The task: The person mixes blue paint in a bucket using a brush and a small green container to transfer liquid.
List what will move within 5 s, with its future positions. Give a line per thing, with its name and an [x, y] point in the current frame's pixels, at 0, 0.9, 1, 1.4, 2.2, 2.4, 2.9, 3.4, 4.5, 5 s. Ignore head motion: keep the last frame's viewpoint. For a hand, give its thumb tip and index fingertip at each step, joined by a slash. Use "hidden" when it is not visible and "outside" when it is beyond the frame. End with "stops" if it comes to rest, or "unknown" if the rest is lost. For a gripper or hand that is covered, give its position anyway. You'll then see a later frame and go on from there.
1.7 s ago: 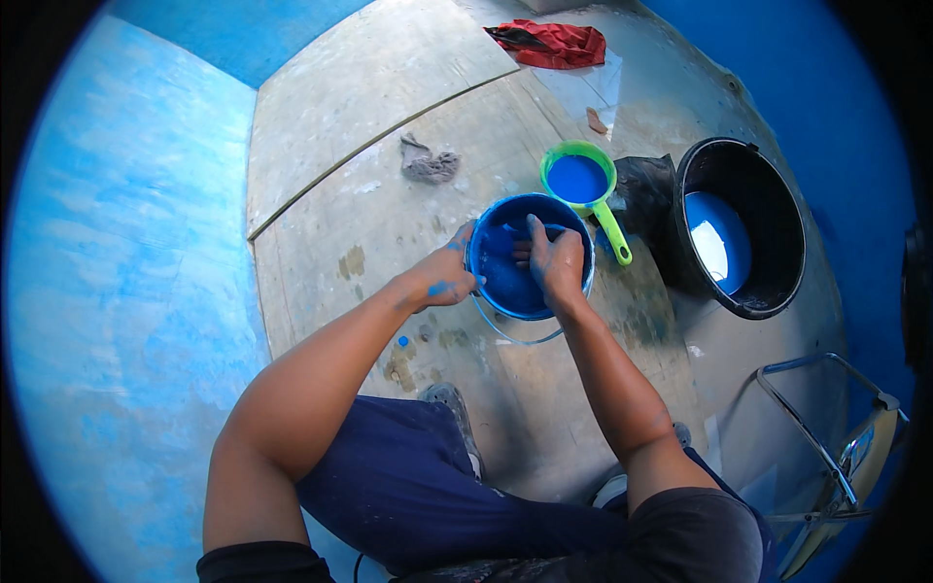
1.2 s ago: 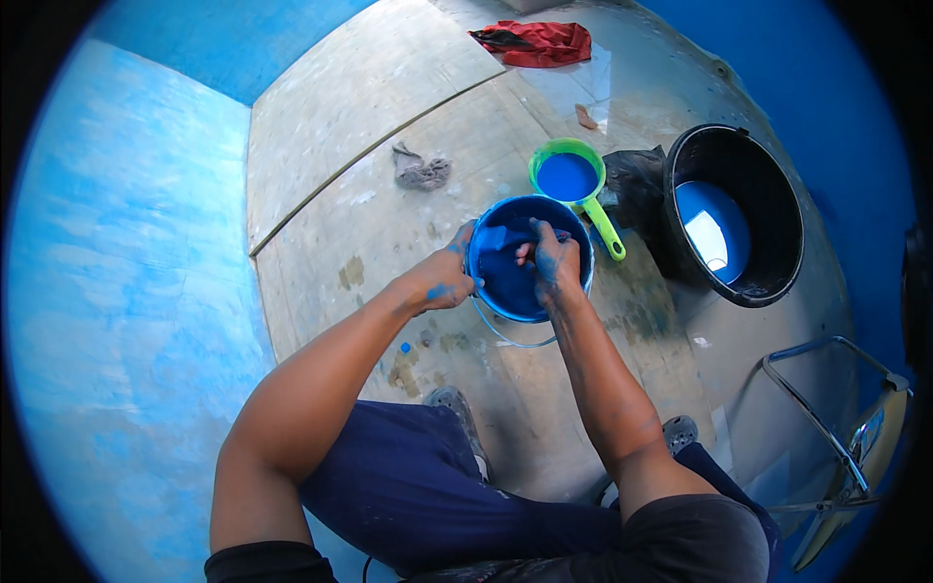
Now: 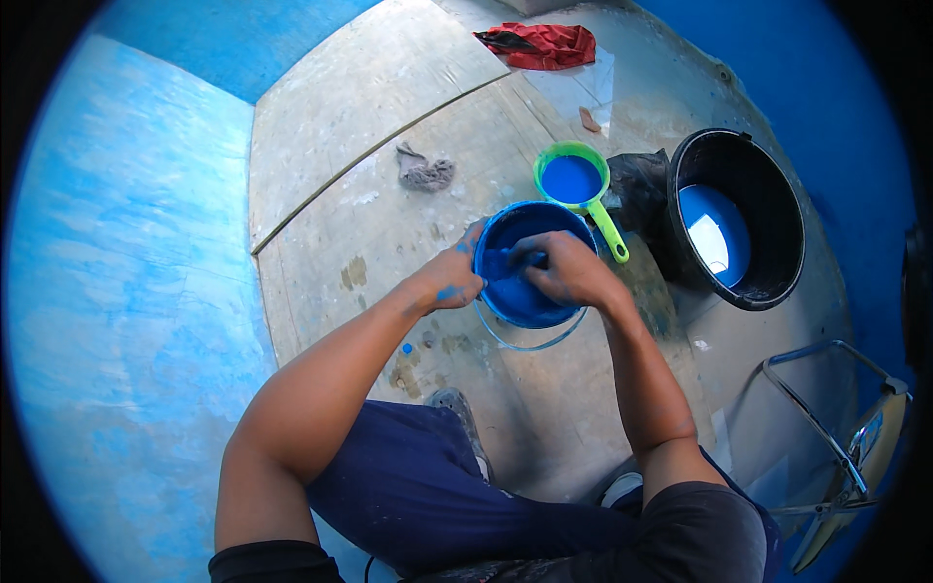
small blue paint bucket: [534, 265] [534, 265] [533, 265] [534, 260] [540, 264] [538, 264] [534, 256] [526, 252] [481, 255] [235, 423]
paint-covered brush: [513, 261] [516, 275] [516, 269] [513, 276] [516, 270] [517, 264] [519, 261] [546, 212] [522, 144] [169, 332]
left hand: [479, 280]/[486, 223] [482, 283]/[488, 224] [484, 280]/[488, 221] [492, 283]/[486, 224] [490, 282]/[485, 220] [490, 282]/[487, 221] [487, 275]/[484, 222] [475, 270]/[462, 231] [455, 293]/[461, 294] [273, 460]/[275, 449]
right hand: [530, 271]/[518, 260] [520, 274]/[522, 267] [518, 272]/[521, 266] [519, 269]/[527, 268] [513, 277]/[522, 275] [513, 271]/[523, 272] [518, 250]/[535, 265] [563, 206]/[555, 207] [559, 90]/[550, 106] [172, 300]/[175, 302]

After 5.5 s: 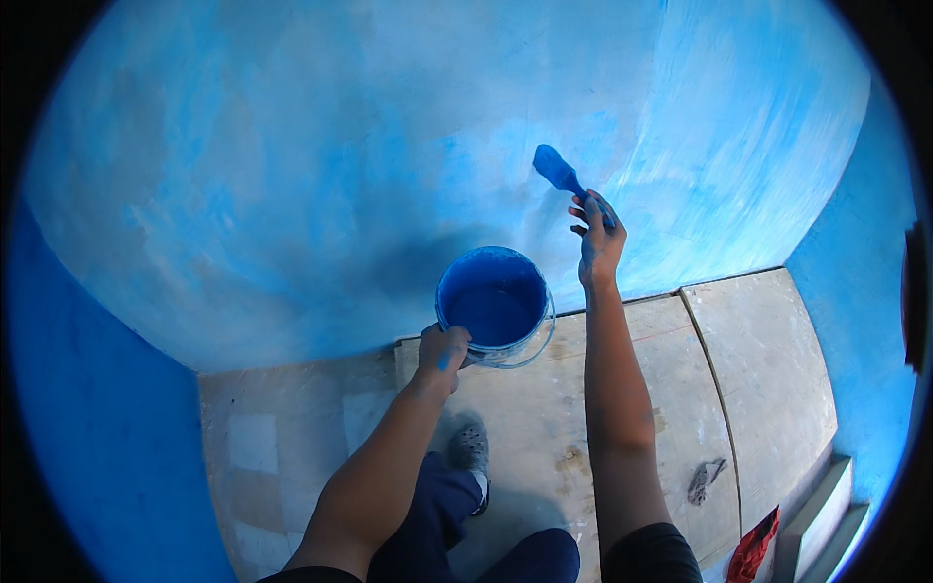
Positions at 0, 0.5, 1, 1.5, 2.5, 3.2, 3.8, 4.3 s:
small blue paint bucket: [493, 305] [502, 323] [602, 417] [644, 529] [654, 540] stops
paint-covered brush: [569, 181] [593, 206] [674, 449] [690, 551] [673, 561] [667, 538] stops
green plastic scoop with handle: outside outside outside outside outside [653, 578] [680, 579] [686, 566]
left hand: [464, 337]/[466, 332] [469, 347]/[468, 340] [566, 406]/[565, 400] [654, 496]/[652, 494] [661, 555]/[676, 546] [657, 546]/[664, 541] [655, 539]/[662, 531] [657, 541]/[660, 532]
right hand: [591, 202]/[586, 195] [613, 227]/[606, 221] [714, 427]/[698, 432] [706, 546]/[694, 555] [680, 568]/[682, 565] outside outside outside

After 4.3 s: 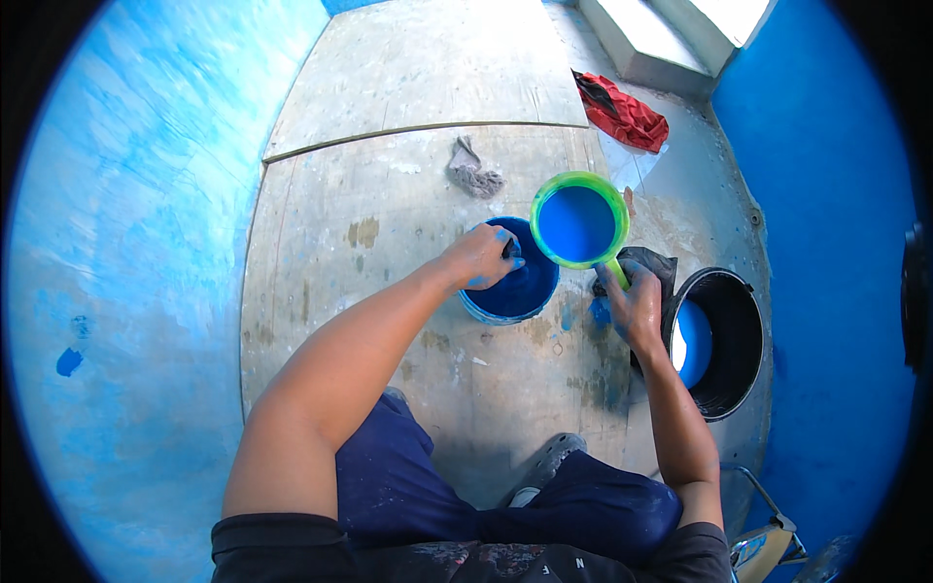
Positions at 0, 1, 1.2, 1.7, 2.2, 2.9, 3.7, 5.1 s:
green plastic scoop with handle: [579, 223] [573, 219] [571, 218] [571, 217] [569, 219] [597, 245] [594, 263] [594, 263]
left hand: [516, 265]/[506, 256] [520, 268]/[513, 256] [516, 267]/[513, 254] [515, 269]/[515, 251] [515, 270]/[516, 252] [498, 271]/[508, 261] [498, 277]/[504, 258] [488, 254]/[479, 245]
right hand: [601, 266]/[613, 272] [598, 266]/[612, 269] [597, 265]/[612, 267] [598, 264]/[613, 265] [597, 265]/[613, 265] [602, 278]/[609, 286] [524, 278]/[526, 279] [514, 260]/[519, 261]

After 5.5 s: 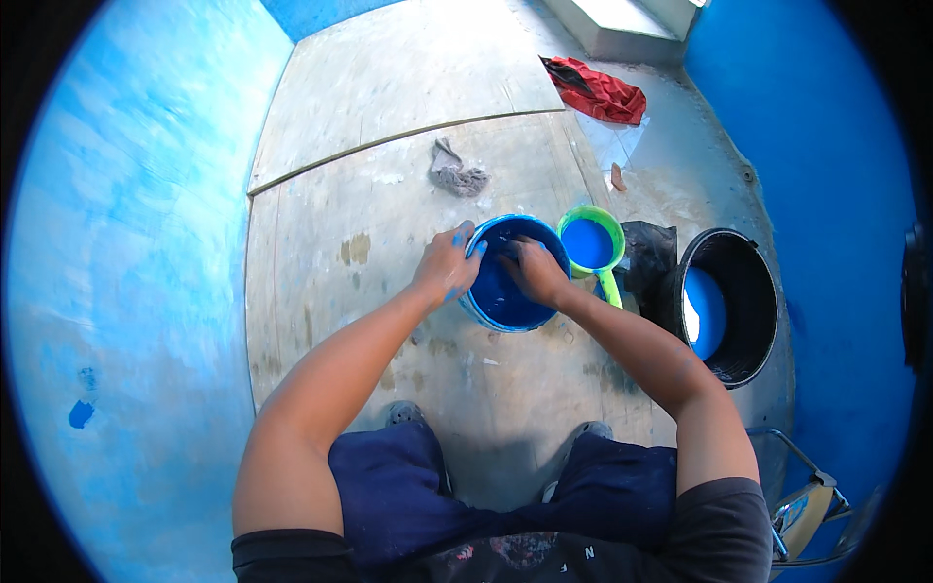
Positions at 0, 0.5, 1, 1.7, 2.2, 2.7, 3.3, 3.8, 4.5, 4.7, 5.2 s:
small blue paint bucket: [515, 274] [514, 273] [511, 275] [515, 274] [526, 281] [516, 273] [502, 263] [487, 261] stops
paint-covered brush: [507, 255] [500, 254] [504, 260] [485, 275] [491, 287] [491, 281] [501, 262] [481, 241] [486, 273] [481, 251] [480, 253]
left hand: [482, 242]/[469, 240] [481, 240]/[472, 235] [476, 242]/[467, 240] [474, 240]/[464, 241] [494, 247]/[483, 240] [475, 241]/[466, 237] [465, 237]/[458, 223] [452, 235]/[444, 231] [461, 247]/[444, 241] [463, 248]/[444, 235] [464, 244]/[445, 270]
right hand: [502, 259]/[507, 262] [501, 261]/[504, 262] [508, 267]/[509, 268] [487, 276]/[488, 277] [494, 281]/[495, 282] [495, 281]/[500, 281] [498, 277]/[508, 270] [476, 241]/[488, 241] [482, 267]/[493, 267] [473, 248]/[479, 249] [475, 253]/[479, 255]

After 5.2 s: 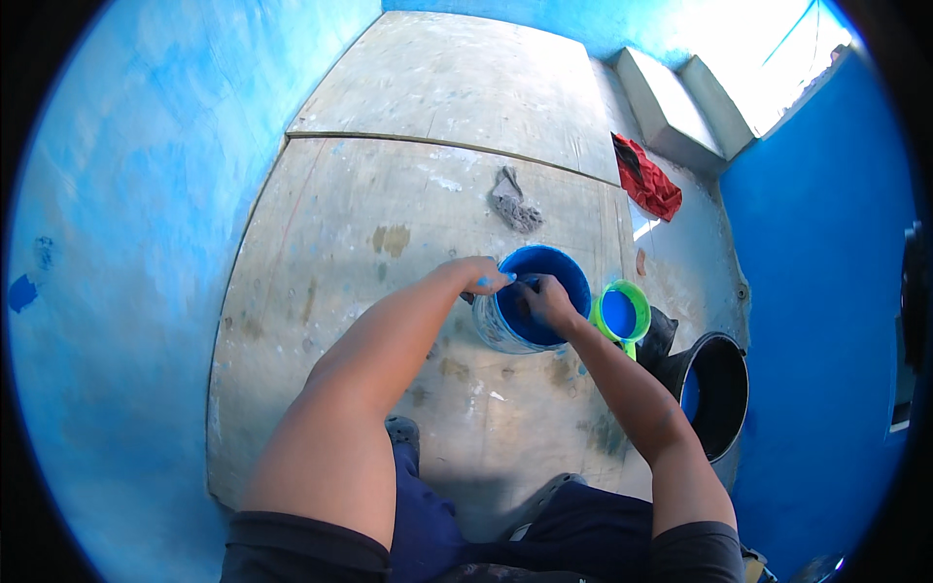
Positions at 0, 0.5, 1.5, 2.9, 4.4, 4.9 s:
small blue paint bucket: [534, 299] [539, 300] [569, 329] [574, 335] [575, 332] [565, 327]
paint-covered brush: [523, 290] [529, 297] [540, 326] [544, 323] [549, 328] [555, 312]
left hand: [517, 277]/[485, 294] [513, 278]/[492, 301] [557, 297]/[561, 276] [573, 299]/[574, 281] [576, 287]/[567, 280] [563, 282]/[553, 277]
right hand: [521, 289]/[520, 292] [522, 298]/[526, 304] [537, 336]/[540, 334] [541, 328]/[541, 326] [549, 340]/[549, 336] [554, 329]/[553, 325]

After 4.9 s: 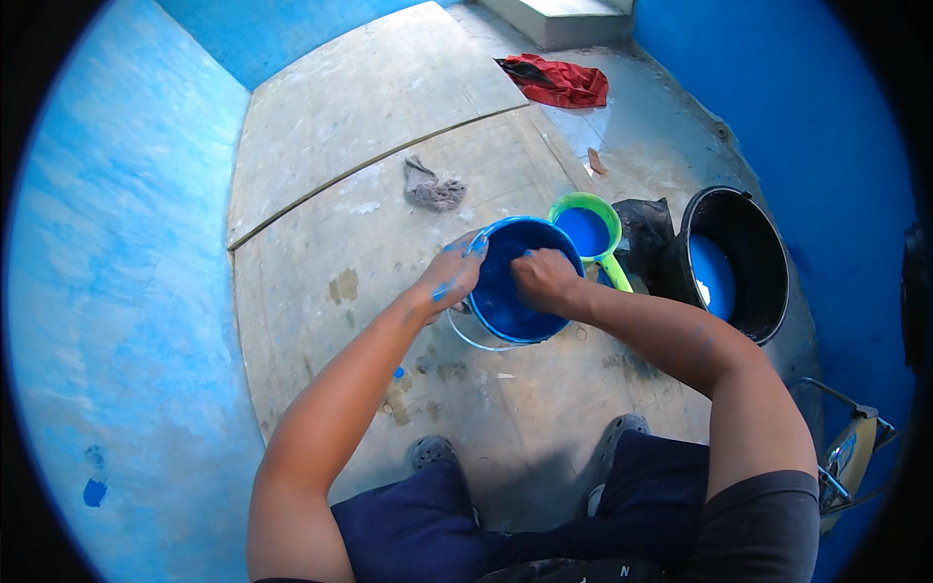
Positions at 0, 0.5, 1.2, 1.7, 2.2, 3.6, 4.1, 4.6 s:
left hand: [489, 241]/[488, 238] [495, 242]/[493, 241] [496, 239]/[496, 236] [493, 241]/[495, 239] [507, 244]/[511, 243] [497, 246]/[499, 242] [497, 245]/[497, 239] [504, 247]/[505, 230]
right hand: [524, 285]/[525, 281] [521, 274]/[521, 270] [530, 296]/[536, 287] [531, 284]/[531, 275] [526, 273]/[512, 261] [530, 281]/[522, 277] [528, 279]/[528, 274] [516, 279]/[514, 284]

